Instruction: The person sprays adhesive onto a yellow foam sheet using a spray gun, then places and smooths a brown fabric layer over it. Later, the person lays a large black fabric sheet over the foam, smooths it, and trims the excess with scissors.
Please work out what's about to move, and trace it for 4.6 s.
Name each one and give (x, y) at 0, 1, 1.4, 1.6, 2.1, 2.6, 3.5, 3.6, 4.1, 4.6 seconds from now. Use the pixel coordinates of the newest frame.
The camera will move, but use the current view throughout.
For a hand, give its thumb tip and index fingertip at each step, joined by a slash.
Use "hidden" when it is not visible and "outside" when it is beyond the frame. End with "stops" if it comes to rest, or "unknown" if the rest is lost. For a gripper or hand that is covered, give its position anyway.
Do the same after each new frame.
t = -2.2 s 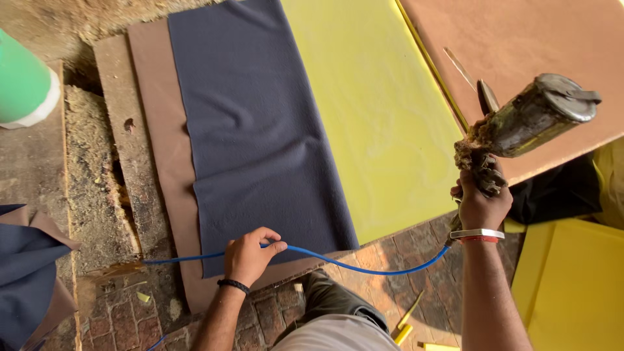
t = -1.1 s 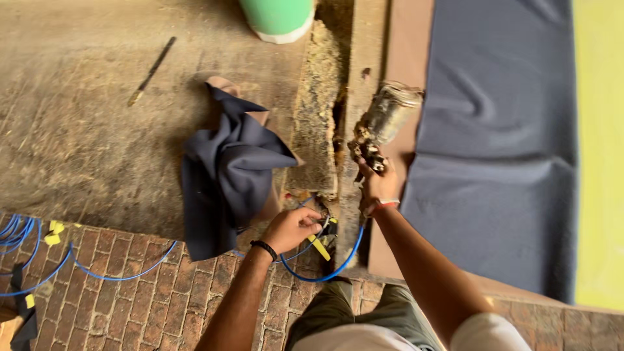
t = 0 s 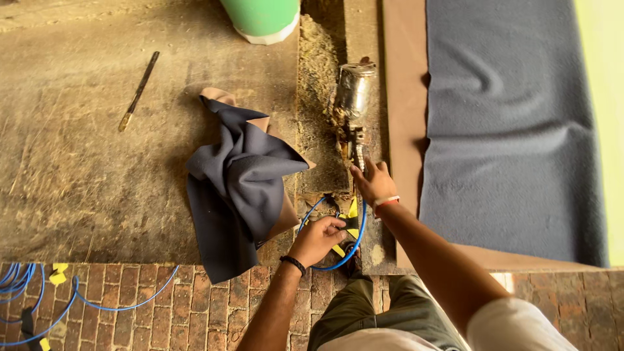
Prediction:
blue air hose: (341, 262) (335, 234) (333, 214) (331, 210) (307, 233) stops
brown fabric with navy backing: (492, 137) (492, 137) (492, 137) (492, 137) (492, 137) (495, 124) (556, 139) (553, 138) (514, 126) (549, 132)
left hand: (344, 235)/(342, 226) (352, 155)/(341, 150) (344, 153)/(334, 149) (345, 156)/(333, 146) (359, 164)/(337, 147) (376, 187)/(374, 169) (500, 218)/(488, 185) (524, 230)/(520, 195) outside outside
right hand: (353, 165)/(368, 153) (385, 246)/(402, 206) (355, 277)/(346, 253) (356, 277)/(346, 254) (410, 245)/(407, 203) (429, 212)/(428, 209) outside outside outside outside

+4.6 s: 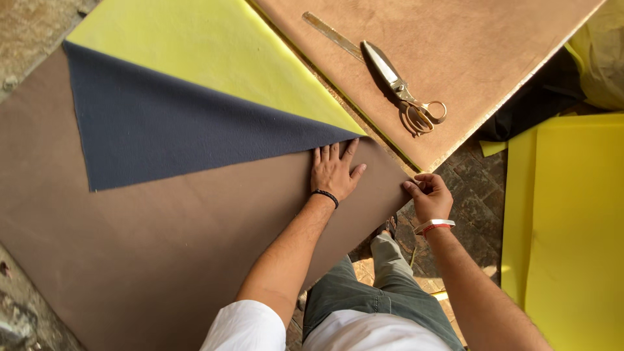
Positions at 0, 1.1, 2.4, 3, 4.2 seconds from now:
brown fabric with navy backing: (195, 200) (187, 203) (182, 196) (187, 191) (183, 175)
left hand: (364, 166)/(355, 135) (278, 158)/(262, 152) (335, 209)/(318, 182) (244, 114)/(222, 99) (181, 106)/(152, 84)
right hand: (406, 182)/(416, 177) (304, 167)/(318, 135) (345, 197)/(360, 159) (293, 166)/(294, 132) (201, 83)/(195, 46)

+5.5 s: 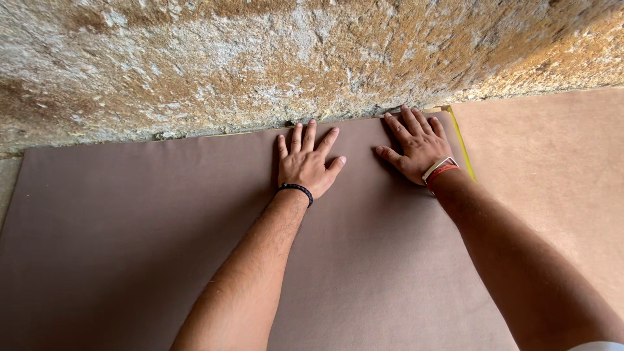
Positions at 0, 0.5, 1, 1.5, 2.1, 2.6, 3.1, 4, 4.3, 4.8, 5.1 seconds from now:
brown fabric with navy backing: (253, 253) (277, 258) stops
left hand: (342, 159)/(335, 128) (342, 160)/(333, 128) (340, 183)/(322, 149) (395, 301)/(379, 250) outside outside outside (291, 164)/(290, 137) (292, 146)/(287, 120) (295, 274)/(290, 239) outside
right hand: (378, 149)/(389, 114) (395, 130)/(434, 103) (407, 183)/(451, 155) (430, 279)/(486, 253) outside outside outside (300, 169)/(301, 138) (298, 149)/(304, 120) (302, 276)/(308, 237) outside

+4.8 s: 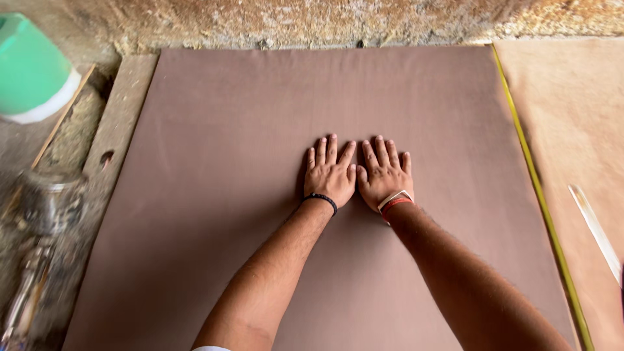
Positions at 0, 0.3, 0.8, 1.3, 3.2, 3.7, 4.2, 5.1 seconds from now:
brown fabric with navy backing: (327, 195) (327, 195) (327, 195) (327, 195) outside hidden hidden hidden
yellow foam sheet: hidden hidden hidden hidden (378, 223) (364, 209) (358, 221) (362, 225)
left hand: (353, 167)/(351, 141) (361, 286)/(361, 252) outside outside unknown
right hand: (359, 168)/(366, 140) (369, 290)/(376, 253) outside outside unknown

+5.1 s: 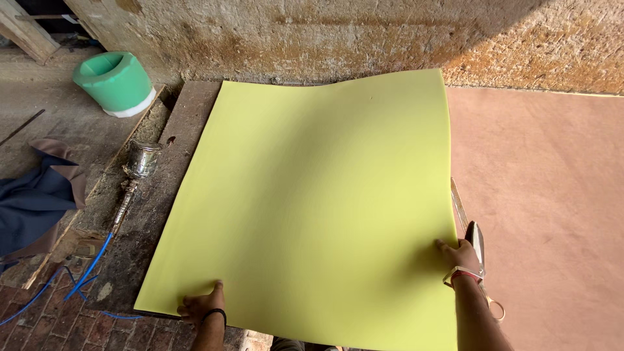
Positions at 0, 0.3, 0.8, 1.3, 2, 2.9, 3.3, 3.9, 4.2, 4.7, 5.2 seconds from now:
yellow foam sheet: (317, 200) (303, 191) (297, 198) (308, 197) (308, 197) (308, 197) (308, 197) (308, 197) (309, 189) (310, 196) (314, 187)
foam sheet covered in tan-brown fabric: (551, 214) (551, 214) (551, 214) (551, 214) (497, 231) (556, 243) (554, 215) (543, 194) stops
left hand: (221, 281)/(187, 298) (193, 273)/(189, 289) (189, 293)/(179, 309) (249, 260)/(235, 246) (443, 248)/(414, 227) (454, 237)/(438, 218) (462, 242)/(455, 222) (353, 267)/(336, 254) (314, 281)/(300, 264) (326, 290)/(311, 268) (266, 286)/(251, 272)
right hand: (440, 238)/(450, 240) (421, 234)/(436, 228) (416, 245)/(430, 240) (439, 257)/(450, 254) outside outside outside (429, 254)/(430, 237) (412, 232)/(420, 233) (432, 222)/(432, 227) (385, 205)/(385, 197)

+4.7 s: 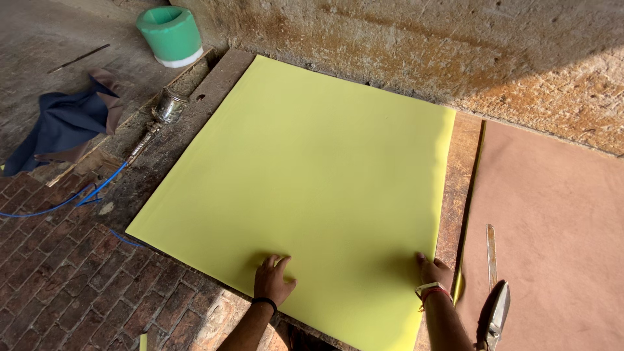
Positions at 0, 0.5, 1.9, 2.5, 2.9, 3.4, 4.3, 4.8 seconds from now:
metal spray gun: (159, 121) (159, 121) (161, 120) (269, 86) (275, 69) (304, 60) (464, 105) (526, 129)
blue air hose: (88, 197) (88, 197) (85, 192) (176, 175) (178, 170) (183, 175) (277, 210) (301, 217)
left hand: (293, 280)/(286, 256) (240, 258)/(232, 241) (169, 161)/(165, 159) (196, 200)/(191, 200) (190, 196)/(185, 199) (175, 201)/(164, 210) (258, 223)/(242, 230) (283, 227)/(273, 231)
right hand: (417, 252)/(417, 258) (375, 220)/(379, 213) (169, 163)/(182, 154) (259, 113)/(265, 111) (266, 90)/(271, 93) (292, 80)/(297, 83) (437, 119)/(441, 122) (494, 143)/(497, 146)

